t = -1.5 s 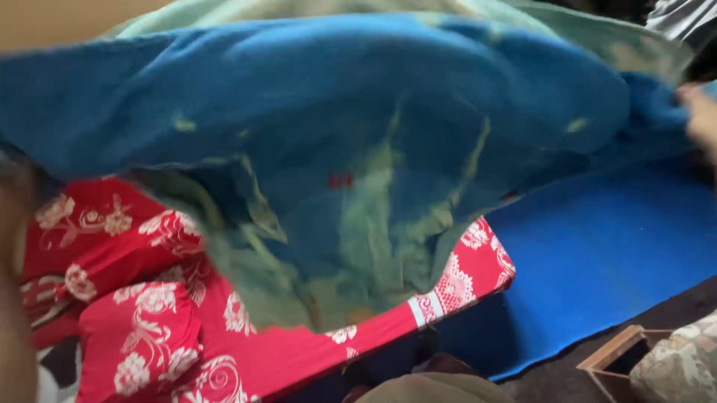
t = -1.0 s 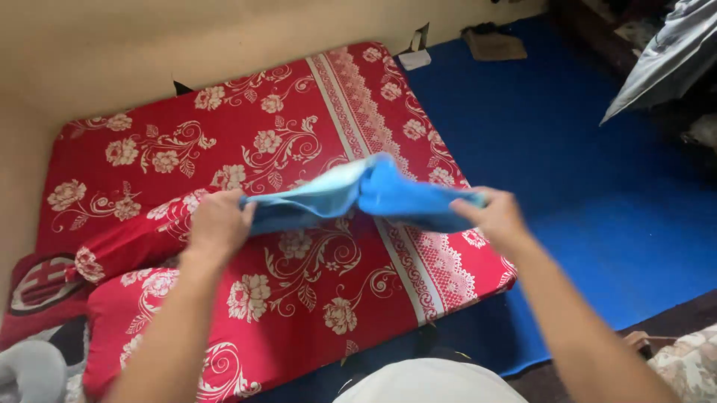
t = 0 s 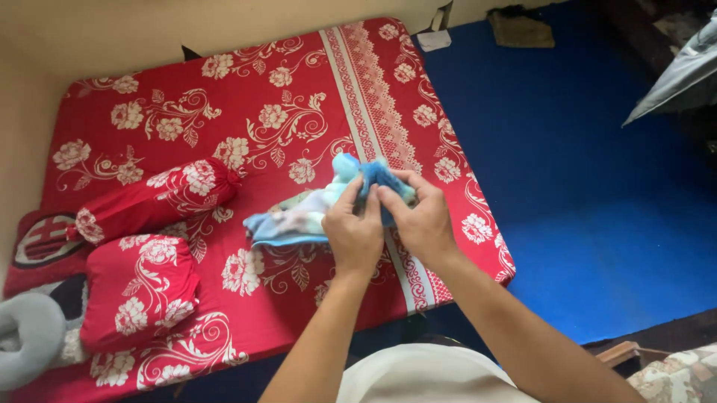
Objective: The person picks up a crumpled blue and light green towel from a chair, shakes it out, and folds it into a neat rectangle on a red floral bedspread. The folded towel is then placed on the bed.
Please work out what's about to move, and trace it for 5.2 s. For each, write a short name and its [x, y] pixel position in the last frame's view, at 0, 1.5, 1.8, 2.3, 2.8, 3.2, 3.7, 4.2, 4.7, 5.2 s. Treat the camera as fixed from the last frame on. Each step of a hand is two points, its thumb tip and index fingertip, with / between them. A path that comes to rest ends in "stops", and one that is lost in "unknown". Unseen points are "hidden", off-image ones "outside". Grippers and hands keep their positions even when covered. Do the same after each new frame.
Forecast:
blue and light green towel: [327, 201] [408, 174] [416, 191] [432, 201] [348, 219] [364, 235] [397, 209] [393, 209] [357, 223] [331, 227]
left hand: [377, 188]/[371, 178] [283, 176]/[283, 163] [267, 178]/[277, 167] [247, 218]/[253, 212] [295, 187]/[297, 177] [336, 230]/[331, 207] [313, 229]/[299, 221] [294, 230]/[277, 223] [242, 255]/[232, 241] [247, 215]/[249, 218]
right hand: [376, 192]/[381, 175] [540, 41]/[568, 43] [631, 26]/[656, 12] [702, 61]/[693, 56] [435, 181]/[440, 174] [389, 183]/[393, 183] [452, 160]/[451, 154] [469, 148]/[469, 140] [457, 151]/[461, 143] [413, 191]/[438, 154]

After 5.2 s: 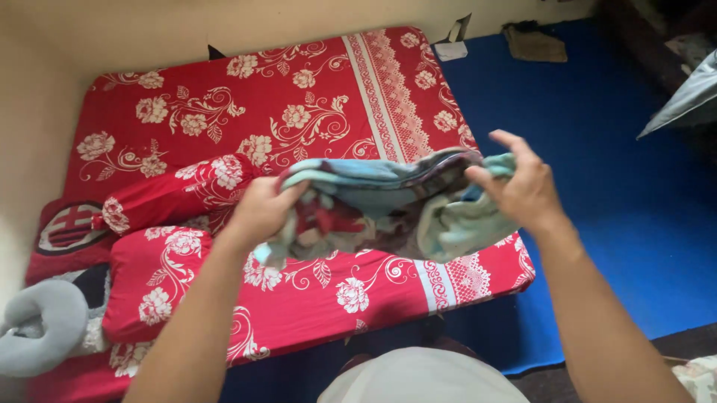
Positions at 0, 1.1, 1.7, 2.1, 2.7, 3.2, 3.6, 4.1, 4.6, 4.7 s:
blue and light green towel: [387, 207] [373, 196] [385, 232] [407, 224] [414, 190] [402, 225] [418, 208] [389, 207] [378, 201] [386, 208]
left hand: [307, 196]/[306, 199] [358, 200]/[364, 180] [398, 172]/[401, 175] [391, 170]/[403, 164] [390, 148]/[399, 141] [344, 156]/[329, 151] [373, 144]/[359, 138] [290, 149]/[292, 140] [131, 163]/[126, 161] [210, 173]/[206, 173]
right hand: [467, 174]/[488, 141] [368, 208]/[372, 175] [383, 199]/[390, 169] [405, 170]/[403, 158] [414, 151]/[409, 149] [428, 161]/[434, 150] [406, 152]/[406, 133] [471, 149]/[467, 144] [612, 115]/[618, 115] [541, 143]/[541, 142]

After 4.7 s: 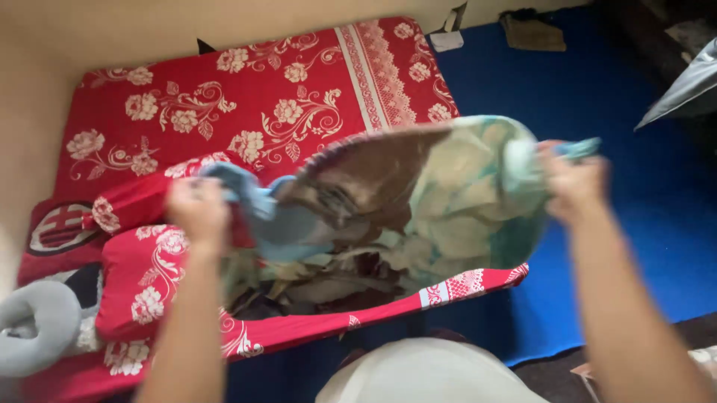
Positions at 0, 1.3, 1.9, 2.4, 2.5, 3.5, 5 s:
blue and light green towel: [387, 218] [413, 251] [403, 214] [379, 186] [371, 169] [383, 277] [374, 220]
left hand: [206, 183]/[202, 183] [385, 216]/[398, 213] [295, 241]/[296, 223] [272, 183]/[274, 182] [262, 142]/[271, 134] [293, 244]/[302, 241] [322, 272]/[316, 270]
right hand: [545, 151]/[546, 149] [433, 225]/[412, 197] [515, 169]/[504, 147] [501, 136]/[492, 127] [498, 97]/[488, 89] [483, 233]/[475, 224] [453, 252]/[455, 251]

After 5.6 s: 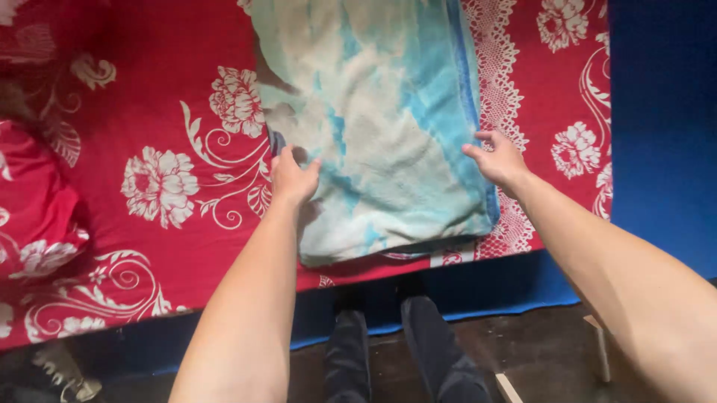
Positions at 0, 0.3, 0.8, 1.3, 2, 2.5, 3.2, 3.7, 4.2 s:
blue and light green towel: [375, 123] [380, 131] [392, 133] [386, 127] [376, 139] [377, 170] [385, 185] [399, 189] [393, 183]
left hand: [319, 164]/[296, 150] [319, 149]/[285, 138] [329, 125]/[309, 136] [274, 66]/[264, 79] [255, 204]/[245, 204] [325, 224]/[318, 211] [328, 143]/[311, 141] [350, 104]/[335, 81] [306, 113]/[282, 97]
right hand: [461, 148]/[475, 138] [448, 131]/[482, 118] [460, 121]/[466, 122] [509, 63]/[513, 66] [491, 206]/[503, 205] [434, 222]/[443, 204] [427, 147]/[440, 141] [431, 124]/[448, 93] [467, 125]/[497, 108]

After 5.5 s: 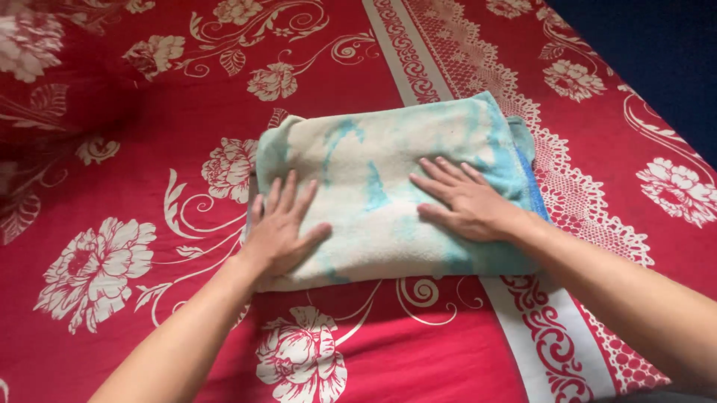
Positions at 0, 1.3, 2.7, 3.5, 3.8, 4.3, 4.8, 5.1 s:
blue and light green towel: [392, 193] [373, 192] [526, 170] [547, 182] [559, 177] [553, 171] [562, 170] [558, 185]
left hand: [331, 224]/[314, 183] [269, 203]/[266, 224] [460, 191]/[457, 199] [474, 145]/[454, 134] [456, 148]/[452, 133] [449, 118]/[438, 110] [450, 133]/[450, 121] [441, 142]/[442, 129]
right hand: [416, 208]/[413, 173] [466, 152]/[474, 161] [709, 159]/outside [523, 238]/[510, 197] [524, 239]/[513, 206] [463, 240]/[442, 218] [458, 254]/[453, 243] [578, 182]/[592, 147]

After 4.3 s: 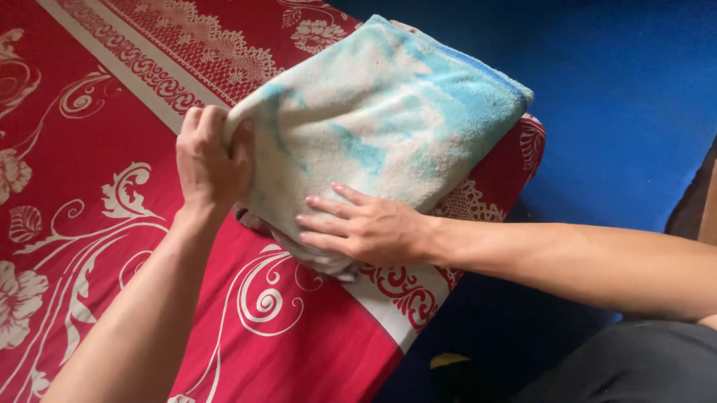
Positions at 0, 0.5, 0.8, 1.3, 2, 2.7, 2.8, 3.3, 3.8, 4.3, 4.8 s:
blue and light green towel: [370, 140] [375, 136] [381, 148] [354, 121] [333, 128] outside stops
left hand: [248, 130]/[231, 126] [261, 144]/[253, 130] [258, 156]/[250, 143] [309, 168]/[283, 152] [349, 223]/[294, 251] [177, 334]/[145, 334] [33, 325]/[15, 316] unknown
right hand: [335, 243]/[303, 235] [339, 262]/[327, 253] [393, 137]/[386, 101] [388, 158]/[384, 129] [387, 182]/[373, 149] [311, 141]/[312, 116] [253, 139]/[256, 111] unknown

